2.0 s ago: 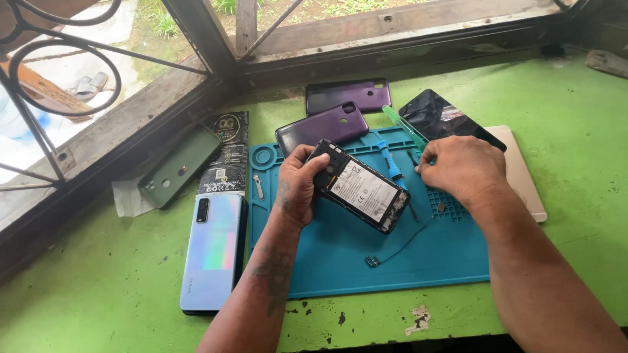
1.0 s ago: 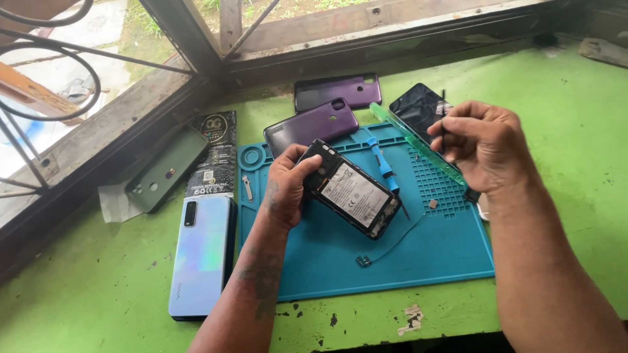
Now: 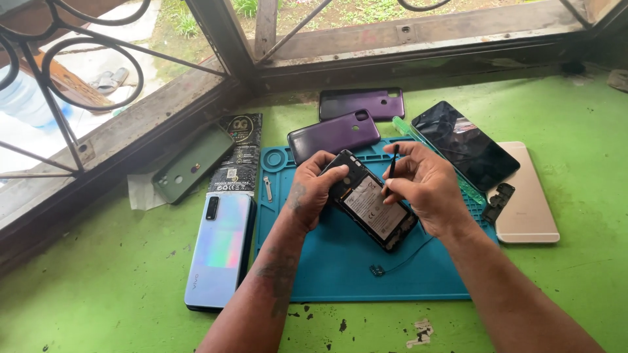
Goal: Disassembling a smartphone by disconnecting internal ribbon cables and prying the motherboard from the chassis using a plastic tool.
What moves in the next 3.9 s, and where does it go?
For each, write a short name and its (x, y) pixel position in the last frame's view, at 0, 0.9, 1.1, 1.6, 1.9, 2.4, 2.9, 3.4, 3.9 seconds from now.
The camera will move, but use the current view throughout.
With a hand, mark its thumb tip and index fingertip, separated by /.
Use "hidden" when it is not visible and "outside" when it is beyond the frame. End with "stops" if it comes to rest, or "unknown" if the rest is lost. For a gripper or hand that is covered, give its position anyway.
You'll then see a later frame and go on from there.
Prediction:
thin black pry tool: (391, 171) (381, 177) (381, 174) (382, 173) (377, 176) (375, 174) (373, 177) (370, 183) (364, 191)
left hand: (348, 167)/(346, 165) (340, 163)/(339, 145) (339, 164)/(340, 144) (340, 165)/(338, 143) (340, 166)/(340, 144) (342, 165)/(341, 143) (343, 165)/(344, 144) (339, 161)/(344, 144) (334, 159)/(343, 145)
right hand: (390, 182)/(385, 149) (383, 173)/(380, 174) (385, 172)/(382, 170) (388, 173)/(383, 168) (389, 173)/(384, 174) (384, 171)/(386, 182) (382, 178)/(381, 186) (380, 182)/(376, 192) (373, 189)/(370, 201)

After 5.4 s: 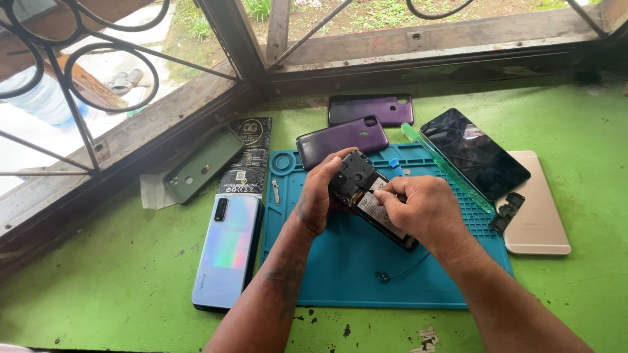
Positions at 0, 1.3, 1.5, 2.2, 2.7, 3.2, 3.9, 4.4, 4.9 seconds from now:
opened black smartphone with exposed battery: (375, 199) (380, 203) (381, 205) (380, 209) (383, 213) (383, 214) (394, 213) (407, 201) (399, 190)
thin black pry tool: (374, 191) hidden hidden (376, 189) (375, 192) (374, 198) (382, 194) (400, 178) (392, 182)
black plastic motherboard cover: (351, 174) (345, 164) (346, 159) (346, 156) (347, 156) (345, 155) (332, 167) (338, 172) (352, 183)
left hand: (338, 159)/(355, 148) (353, 172)/(357, 148) (346, 169)/(356, 148) (340, 166)/(355, 148) (345, 167)/(356, 148) (342, 165)/(352, 147) (324, 156)/(341, 139) (333, 168)/(334, 147) (343, 176)/(345, 157)
right hand: (383, 190)/(380, 198) (394, 178)/(389, 187) (389, 179)/(388, 185) (385, 186)/(388, 195) (381, 192)/(385, 201) (380, 198)/(382, 209) (392, 195)/(391, 207) (409, 183)/(407, 197) (402, 175)/(400, 185)

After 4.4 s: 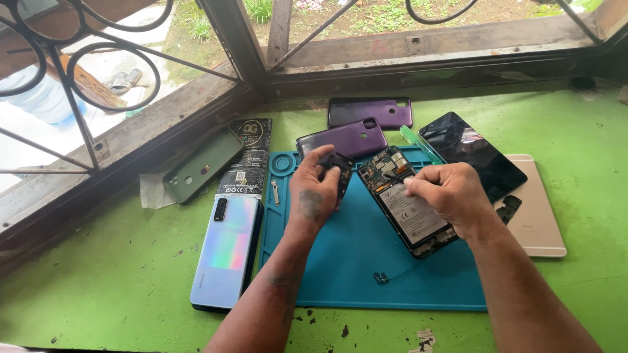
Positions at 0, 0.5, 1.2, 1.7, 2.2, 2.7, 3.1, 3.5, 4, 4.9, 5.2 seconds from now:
opened black smartphone with exposed battery: (406, 202) (399, 191) (379, 207) (372, 212) (366, 209) (366, 209) (371, 211) (372, 213) stops
thin black pry tool: (399, 179) (392, 183) (382, 188) (399, 171) (396, 183) (396, 195) stops
black plastic motherboard cover: (339, 173) (352, 184) hidden hidden hidden hidden hidden hidden hidden hidden hidden
blue precision screwdriver: (390, 168) (390, 168) (390, 168) (390, 168) (390, 168) (390, 168) (400, 169) (401, 162) (322, 128) (290, 129) (290, 130)
left hand: (334, 168)/(335, 148) (343, 176)/(345, 158) (356, 177)/(355, 152) (357, 188)/(358, 160) (349, 183)/(349, 156) (350, 180)/(348, 151) (353, 184)/(350, 155) (353, 182)/(355, 160) (356, 183)/(358, 163) stops
right hand: (408, 185)/(406, 198) (402, 176)/(400, 186) (390, 188)/(389, 198) (406, 173)/(404, 184) (412, 180)/(417, 191) (413, 182)/(409, 165) (410, 181)/(402, 151) (442, 140)/(459, 103) (415, 138)/(443, 100) (407, 146)/(430, 116) (408, 146)/(429, 115)

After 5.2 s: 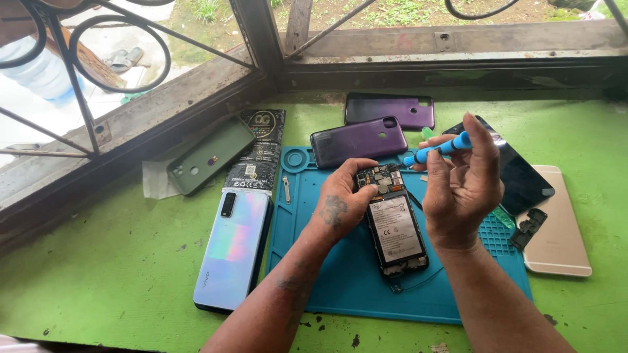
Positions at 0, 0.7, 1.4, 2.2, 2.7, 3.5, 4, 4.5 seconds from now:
opened black smartphone with exposed battery: (391, 221) (392, 221) (392, 222) (392, 223) (391, 223) (390, 235) (393, 219) (397, 225)
blue precision screwdriver: (434, 152) (429, 151) (431, 149) (428, 148) (419, 140) (331, 140) (459, 142) (466, 149)
right hand: (437, 151)/(467, 119) (427, 150)/(458, 120) (437, 147)/(465, 111) (414, 149)/(428, 121) (420, 134)/(422, 113) (331, 140)/(317, 127) (460, 137)/(454, 128) (467, 144)/(467, 124)

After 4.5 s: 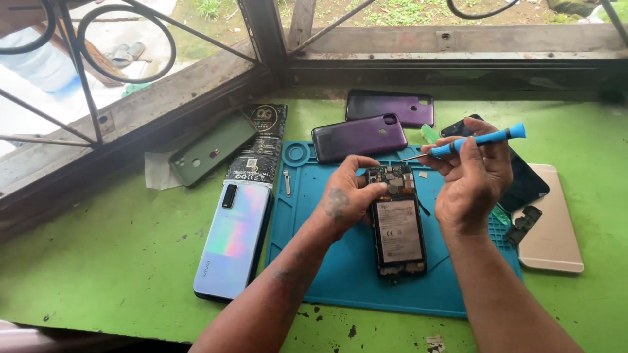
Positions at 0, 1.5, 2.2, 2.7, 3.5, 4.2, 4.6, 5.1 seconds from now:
blue precision screwdriver: (466, 144) (440, 156) (437, 156) (430, 158) (431, 156) (430, 154) (426, 157) (423, 160)
left hand: (384, 186)/(378, 167) (386, 190)/(388, 176) stops
right hand: (467, 141)/(467, 122) (428, 153)/(430, 141) (428, 155)/(428, 141) (415, 159)/(423, 137) (430, 153)/(475, 112) (422, 156)/(453, 114) (419, 158)/(442, 128) (418, 161)/(441, 130)

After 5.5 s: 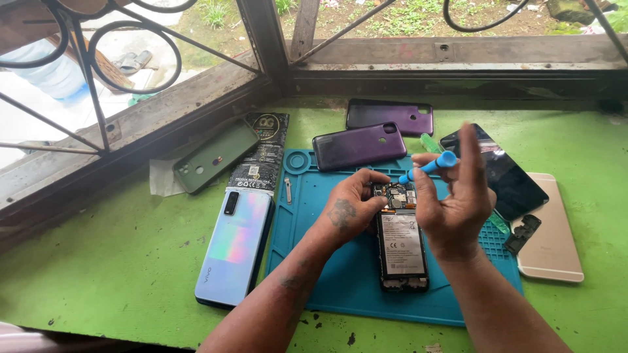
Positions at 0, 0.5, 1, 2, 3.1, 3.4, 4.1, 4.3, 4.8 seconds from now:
opened black smartphone with exposed battery: (400, 236) (400, 236) (394, 252) (402, 237) stops
blue precision screwdriver: (425, 170) (433, 161) (383, 173) (471, 167) (442, 185) (443, 184) (432, 160) (423, 163) (415, 164)
left hand: (384, 199)/(388, 179) (385, 200)/(389, 179) (379, 196)/(384, 193) (387, 197)/(393, 183) stops
right hand: (420, 166)/(465, 128) (409, 163)/(406, 152) (369, 174)/(362, 152) (438, 171)/(447, 147) (417, 193)/(441, 155) (416, 192)/(440, 153) (425, 170)/(442, 134) (422, 179)/(426, 145) (419, 181)/(416, 154)

